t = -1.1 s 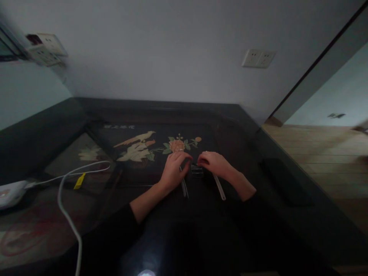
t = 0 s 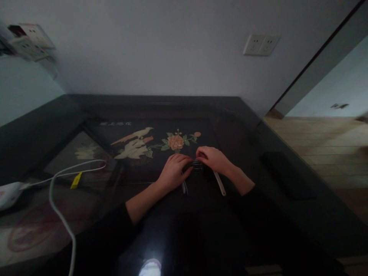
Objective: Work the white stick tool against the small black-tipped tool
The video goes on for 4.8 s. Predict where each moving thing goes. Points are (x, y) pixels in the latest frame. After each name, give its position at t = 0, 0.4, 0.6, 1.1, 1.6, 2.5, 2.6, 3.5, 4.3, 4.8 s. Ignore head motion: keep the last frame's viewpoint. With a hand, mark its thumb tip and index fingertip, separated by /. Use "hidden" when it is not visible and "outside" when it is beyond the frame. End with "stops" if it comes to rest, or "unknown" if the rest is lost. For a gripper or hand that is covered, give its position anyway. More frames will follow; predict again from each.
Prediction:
razor cartridge with green strip: (197, 167) (197, 167) (197, 166) (198, 167) (197, 166) (198, 166) (198, 167) (198, 166) (186, 181) (188, 182)
left hand: (192, 168)/(195, 163) (190, 165)/(195, 162) (191, 160)/(195, 158) (194, 165)/(196, 164) (195, 166)/(195, 164) (196, 166)/(194, 164) (196, 166)/(195, 164) (196, 165)/(195, 165) (189, 183)/(184, 184) (180, 180)/(193, 180)
right hand: (198, 158)/(197, 158) (204, 162)/(203, 158) (200, 171)/(199, 159) (199, 171)/(197, 160) (198, 172)/(197, 161) (199, 171)/(197, 160) (199, 171)/(197, 160) (199, 171)/(198, 159) (189, 183)/(185, 181) (189, 181)/(189, 179)

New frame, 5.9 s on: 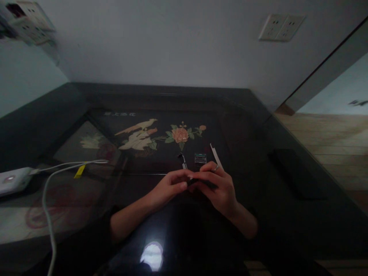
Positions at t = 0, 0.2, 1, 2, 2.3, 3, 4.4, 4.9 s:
razor handle with silver grip: (185, 167) (185, 167) (187, 167) (204, 169) (201, 175) stops
razor cartridge with green strip: (192, 181) (192, 181) (173, 155) (184, 170) (185, 174) stops
left hand: (188, 186)/(196, 180) (188, 186)/(195, 180) (174, 157)/(176, 152) (187, 179)/(185, 163) (188, 183)/(186, 165) (189, 184)/(187, 166) (190, 187)/(190, 166) (190, 184)/(190, 164)
right hand: (196, 180)/(189, 175) (193, 181)/(187, 177) (188, 171)/(191, 170) (202, 173)/(197, 168) (200, 177)/(195, 174) (199, 179)/(192, 175) (200, 180)/(191, 174) (200, 179)/(192, 171)

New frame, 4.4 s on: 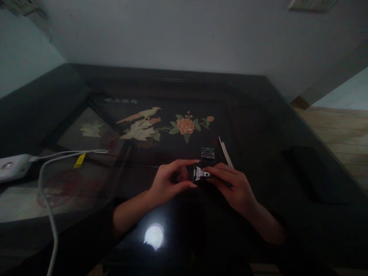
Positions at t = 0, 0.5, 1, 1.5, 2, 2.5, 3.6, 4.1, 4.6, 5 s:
razor handle with silver grip: (210, 175) (210, 173) (210, 174) (210, 173) (210, 173) (209, 173) (210, 172) (212, 172) (238, 156) (252, 149)
razor cartridge with green strip: (195, 173) (195, 172) (195, 171) (194, 170) (194, 169) (196, 168) (198, 168) (197, 168) (227, 139) (239, 136)
left hand: (197, 186)/(198, 162) (197, 184)/(198, 161) (198, 183)/(197, 161) (197, 181)/(197, 160) (198, 181)/(198, 159) (197, 180)/(201, 158) (198, 181)/(200, 160) (199, 179)/(199, 161) (198, 173)/(200, 161) (234, 198)/(241, 189)
right hand: (208, 178)/(199, 171) (209, 177)/(200, 169) (209, 177)/(200, 170) (210, 176)/(201, 167) (209, 177)/(201, 170) (205, 177)/(196, 171) (212, 175)/(201, 166) (210, 176)/(206, 170) (232, 155)/(227, 150) (246, 149)/(243, 146)

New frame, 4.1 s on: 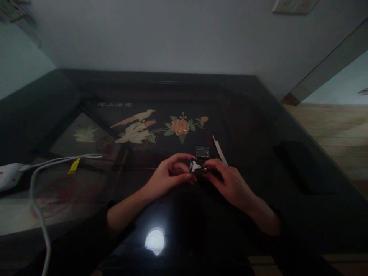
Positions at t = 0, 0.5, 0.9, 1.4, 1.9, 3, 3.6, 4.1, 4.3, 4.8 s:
razor handle with silver grip: (206, 169) (234, 154) (251, 147) (239, 155) (233, 157) (234, 157) (233, 158) (233, 158) (232, 158) (240, 165)
white stick tool: (222, 156) (222, 156) (222, 156) (222, 160) (220, 160) (226, 166) (229, 168) stops
clear plastic cartridge case: (202, 153) (202, 153) (202, 153) (202, 153) (202, 153) (202, 153) (202, 153) (204, 153) (206, 152) (213, 157)
razor cartridge with green strip: (202, 150) (202, 150) (202, 150) (202, 150) (202, 150) hidden (203, 149) (204, 149) (206, 149) (213, 153)
razor cartridge with green strip: (191, 166) (219, 137) (232, 133) (227, 143) stops
left hand: (194, 177)/(194, 159) (193, 171)/(194, 160) (229, 193)/(235, 185) (230, 186)/(232, 173) (224, 185)/(229, 175) (218, 171)/(223, 158) (200, 161)/(201, 146) (201, 160)/(201, 148) (204, 161)/(204, 148) (210, 166)/(211, 150)
right hand: (205, 173)/(200, 168) (224, 152)/(220, 148) (238, 145)/(236, 143) (233, 153)/(231, 151) (226, 155)/(226, 150) (227, 155)/(226, 151) (228, 156)/(227, 153) (228, 156)/(227, 153) (228, 156)/(227, 153) (216, 163)/(214, 146)

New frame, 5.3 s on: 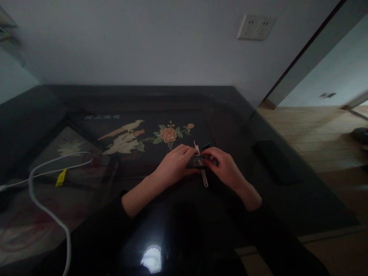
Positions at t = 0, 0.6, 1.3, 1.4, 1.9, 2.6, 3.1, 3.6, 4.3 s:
razor cartridge with green strip: (199, 157) (206, 155) (208, 152) (209, 153) (213, 151) (203, 157) (201, 161) (202, 155) (203, 156)
left hand: (198, 170)/(197, 156) (199, 172)/(203, 155) (198, 171)/(203, 156) (197, 171)/(202, 156) (197, 169)/(201, 154) (197, 170)/(203, 153) (198, 169)/(203, 152) (198, 166)/(203, 150) (199, 167)/(204, 149)
right hand: (202, 159)/(199, 156) (208, 154)/(209, 155) (210, 151)/(205, 150) (212, 151)/(204, 149) (212, 150)/(207, 149) (205, 158)/(197, 155) (204, 160)/(197, 162) (202, 157)/(204, 149) (202, 157)/(202, 152)

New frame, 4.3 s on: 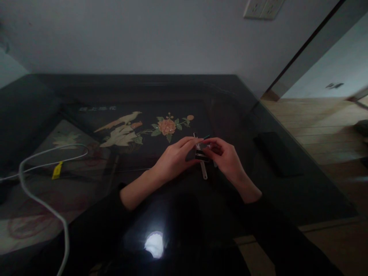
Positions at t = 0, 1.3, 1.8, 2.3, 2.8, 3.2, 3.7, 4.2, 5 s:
razor handle with silver grip: (212, 153) (212, 153) (212, 153) (212, 153) (212, 149) (206, 150) (203, 147) (202, 151) (202, 151)
white stick tool: (202, 160) (202, 160) (200, 156) (195, 154) (190, 154) (190, 155) (188, 152) stops
clear plastic cartridge case: (202, 153) (226, 135) (224, 148) (220, 148) (220, 147) (220, 147) (220, 147) (219, 147) (217, 147)
razor cartridge with green strip: (202, 148) (226, 131) (224, 145) (220, 145) (220, 144) (220, 144) (220, 144) (219, 144) (216, 143)
razor cartridge with green strip: (207, 137) (207, 137) (207, 137) (207, 137) (206, 138) (200, 138) (198, 136) stops
left hand: (198, 159)/(203, 141) (199, 159)/(203, 148) (208, 182)/(211, 163) (201, 177)/(203, 161) (196, 180)/(199, 162) (196, 180)/(199, 162) (193, 176)/(197, 160) (193, 176)/(196, 159) (185, 162)/(190, 153)
right hand: (201, 149)/(202, 144) (223, 143)/(223, 127) (225, 156)/(221, 143) (222, 155)/(218, 142) (213, 161)/(213, 159) (208, 159)/(206, 158) (205, 157)/(205, 157) (216, 152)/(216, 141) (224, 136)/(230, 135)

